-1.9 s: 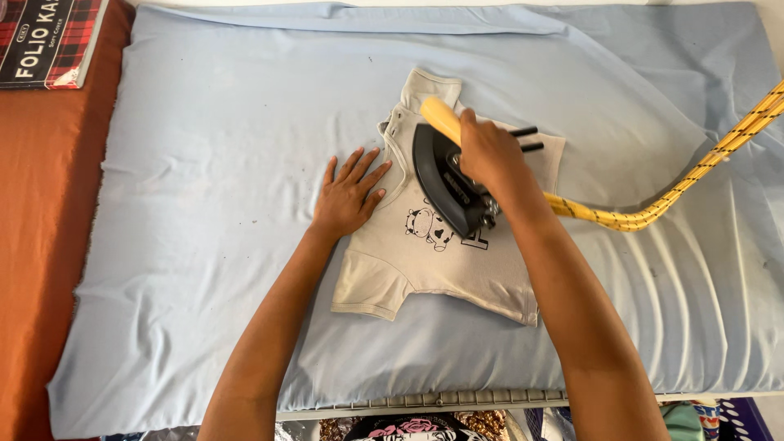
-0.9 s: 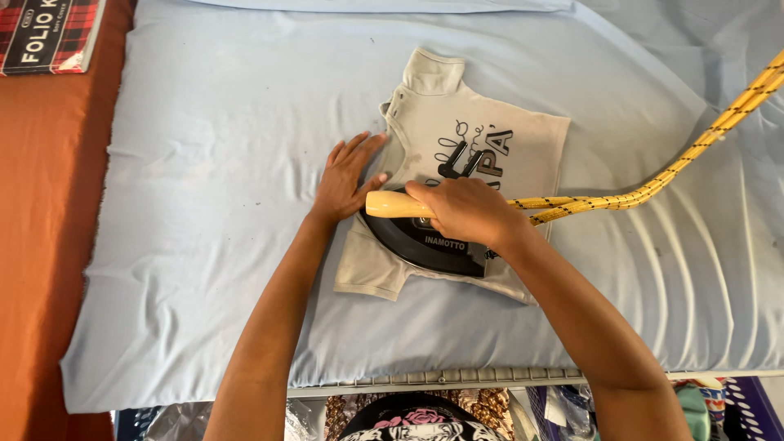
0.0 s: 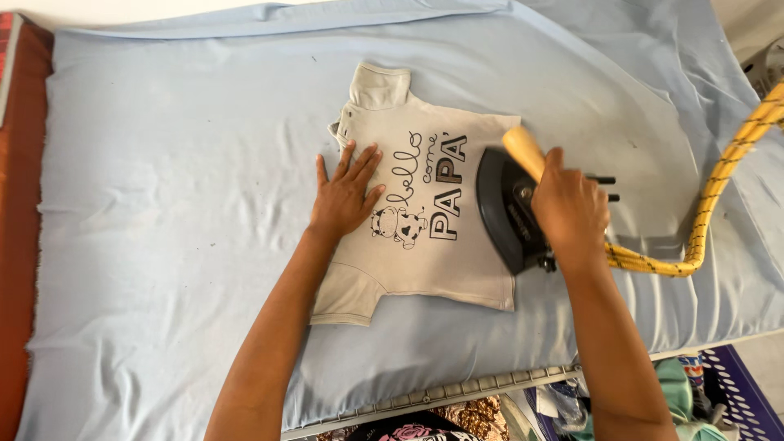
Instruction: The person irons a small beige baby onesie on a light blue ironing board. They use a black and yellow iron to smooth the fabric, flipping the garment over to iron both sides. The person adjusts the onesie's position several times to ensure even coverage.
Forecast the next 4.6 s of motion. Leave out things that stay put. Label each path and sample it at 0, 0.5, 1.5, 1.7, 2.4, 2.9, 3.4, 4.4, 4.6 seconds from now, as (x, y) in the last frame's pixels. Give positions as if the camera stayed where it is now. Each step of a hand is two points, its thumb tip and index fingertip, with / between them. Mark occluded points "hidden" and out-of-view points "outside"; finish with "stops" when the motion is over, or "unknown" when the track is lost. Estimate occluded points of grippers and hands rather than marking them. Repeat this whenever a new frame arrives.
black iron with yellow handle and hose: (524, 208) (519, 242) (510, 186) (507, 164) (470, 157) (457, 145) (439, 164) (434, 213) (434, 212)
left hand: (382, 187)/(379, 151) (386, 189)/(376, 146) (390, 190)/(363, 138) (390, 190)/(361, 138) (386, 189)/(358, 138) (361, 173)/(359, 143) (359, 175)/(354, 142) (357, 170)/(362, 145) (353, 166)/(359, 144)
right hand: (549, 181)/(557, 170) (538, 231)/(535, 207) (517, 165)/(538, 147) (513, 138)/(534, 127) (467, 122)/(482, 113) (450, 108)/(468, 104) (430, 137)/(440, 123) (422, 190)/(439, 180) (422, 188)/(440, 180)

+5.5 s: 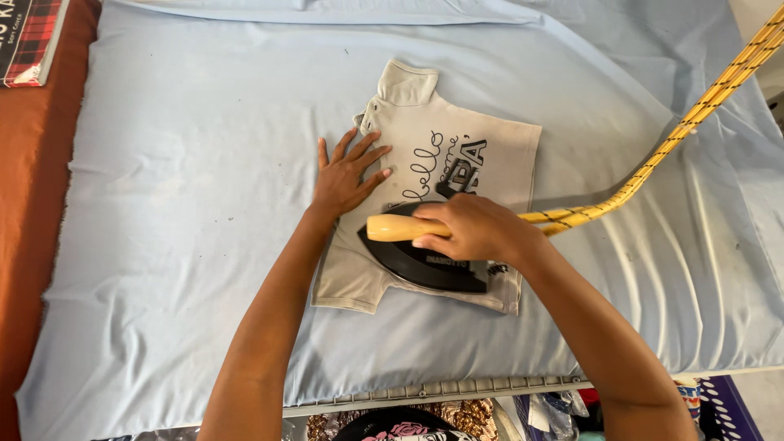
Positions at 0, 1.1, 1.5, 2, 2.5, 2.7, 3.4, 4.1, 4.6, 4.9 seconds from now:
black iron with yellow handle and hose: (431, 247) (521, 201) (507, 183) (486, 160) (452, 141) (446, 144) (420, 144) (466, 179) (519, 188) (506, 206)
left hand: (389, 171)/(387, 148) (387, 174)/(385, 145) (386, 171)/(376, 132) (387, 173)/(371, 130) (378, 164)/(366, 124) (374, 162)/(359, 124) (385, 170)/(367, 127) (383, 171)/(373, 132) stops
right hand: (416, 245)/(419, 223) (523, 172)/(542, 152) (508, 161)/(515, 130) (480, 137)/(492, 108) (445, 109)/(460, 92) (437, 114)/(452, 103) (410, 110)/(423, 93) (460, 142)/(482, 129) (524, 149)/(551, 158) (511, 175)/(536, 170)

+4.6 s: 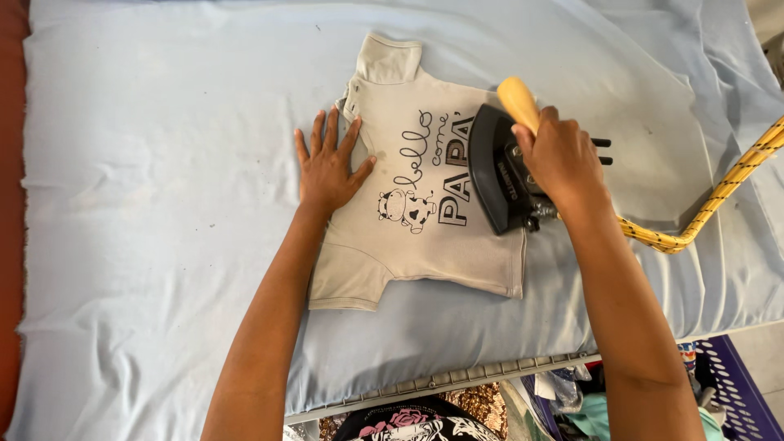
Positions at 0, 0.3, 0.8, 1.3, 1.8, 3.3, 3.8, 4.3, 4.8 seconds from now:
black iron with yellow handle and hose: (512, 168) (501, 189) (502, 162) (482, 232) (483, 174) (434, 155) (425, 149) (436, 226) (416, 232)
left hand: (373, 161)/(357, 118) (372, 161)/(355, 117) (371, 163)/(355, 121) (369, 164)/(354, 121) (370, 164)/(355, 123) (358, 163)/(344, 128) (353, 167)/(346, 134) (335, 153)/(348, 140) (366, 179)/(369, 148)
right hand: (516, 127)/(544, 134) (504, 156)/(530, 149) (501, 130)/(523, 115) (489, 248)/(476, 220) (484, 146)/(515, 138) (426, 121)/(461, 115) (434, 121)/(438, 96) (452, 212)/(434, 190) (425, 214)/(418, 199)

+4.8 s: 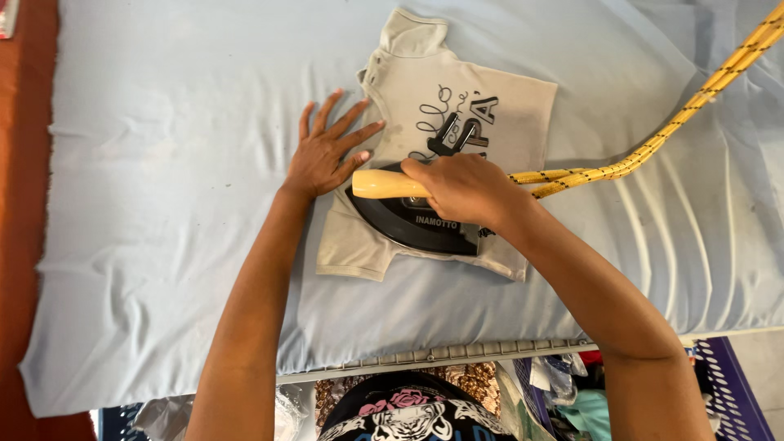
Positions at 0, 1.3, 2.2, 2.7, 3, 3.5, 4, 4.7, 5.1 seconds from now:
black iron with yellow handle and hose: (420, 211) (513, 147) (535, 156) (534, 136) (517, 119) (467, 105) (451, 107) (456, 191) (418, 205)
left hand: (374, 154)/(380, 124) (373, 156)/(383, 141) (370, 159)/(374, 137) (363, 148)/(369, 131) (361, 149)/(368, 132) (361, 149)/(367, 132) (355, 145)/(361, 130) (356, 138)/(336, 162) (357, 140)/(358, 137)
right hand: (431, 193)/(425, 178) (545, 130)/(545, 105) (578, 128)/(582, 116) (567, 115)/(563, 92) (550, 86)/(553, 72) (494, 66)/(487, 52) (472, 79)/(461, 61) (473, 173)/(456, 154) (434, 189)/(420, 174)

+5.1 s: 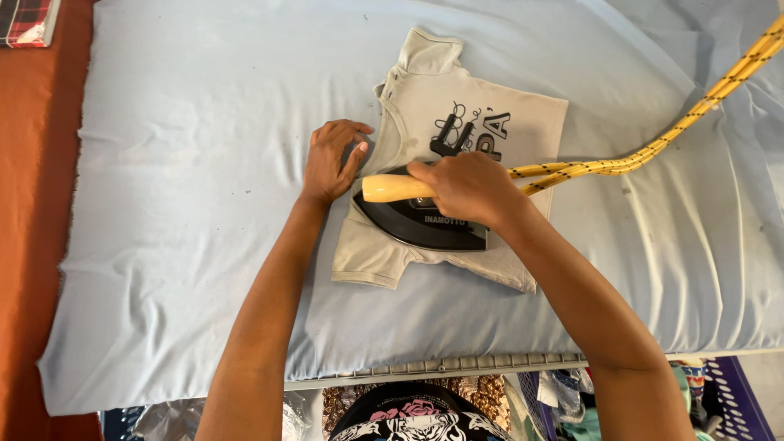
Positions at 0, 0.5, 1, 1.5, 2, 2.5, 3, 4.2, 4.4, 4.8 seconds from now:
black iron with yellow handle and hose: (425, 208) (464, 229) (493, 204) (527, 135) (520, 173) (515, 142) (483, 115) (450, 165) (456, 189) (435, 203)
left hand: (367, 145)/(368, 142) (382, 171)/(383, 135) (400, 136)/(407, 103) (422, 150)/(426, 122) (396, 150)/(401, 116) (397, 149)/(383, 101) (394, 149)/(383, 105) (376, 130)/(385, 106) (378, 133)/(388, 111) (376, 125)/(390, 105)
right hand: (441, 193)/(427, 178) (480, 214)/(471, 197) (529, 177)/(529, 174) (568, 107)/(572, 100) (551, 154)/(546, 139) (550, 113)/(554, 102) (515, 77)/(513, 68) (480, 136)/(469, 121) (481, 170)/(470, 153) (451, 181)/(441, 170)

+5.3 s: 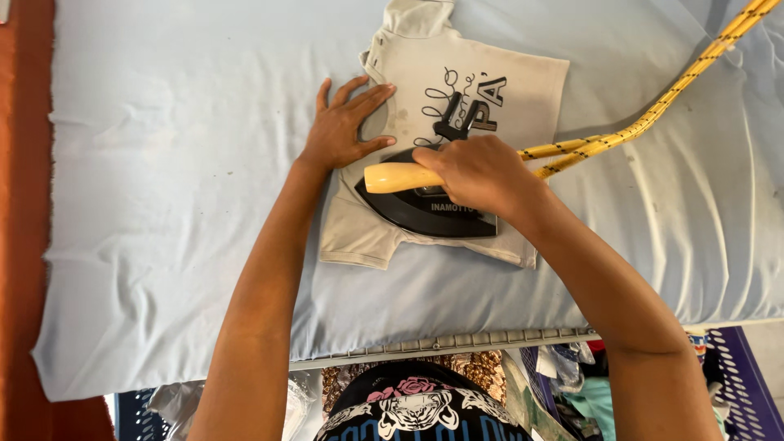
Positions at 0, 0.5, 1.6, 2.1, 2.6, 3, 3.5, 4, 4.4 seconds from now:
black iron with yellow handle and hose: (431, 196) (489, 196) (630, 99) (646, 85) stops
beige baby onesie with cow print: (447, 132) (447, 132) (439, 142) (441, 132) outside (433, 108) (437, 145) (437, 130) (438, 140)
left hand: (398, 145)/(392, 88) (393, 148)/(392, 98) (379, 40)/(358, 12) (407, 33)/(396, 20) unknown
right hand: (447, 173)/(435, 163) (525, 167)/(518, 157) (610, 71)/(653, 18) (552, 59)/(558, 43) outside (527, 190)/(517, 178) (526, 236)/(532, 226) (517, 236)/(539, 245) (635, 116)/(682, 98)

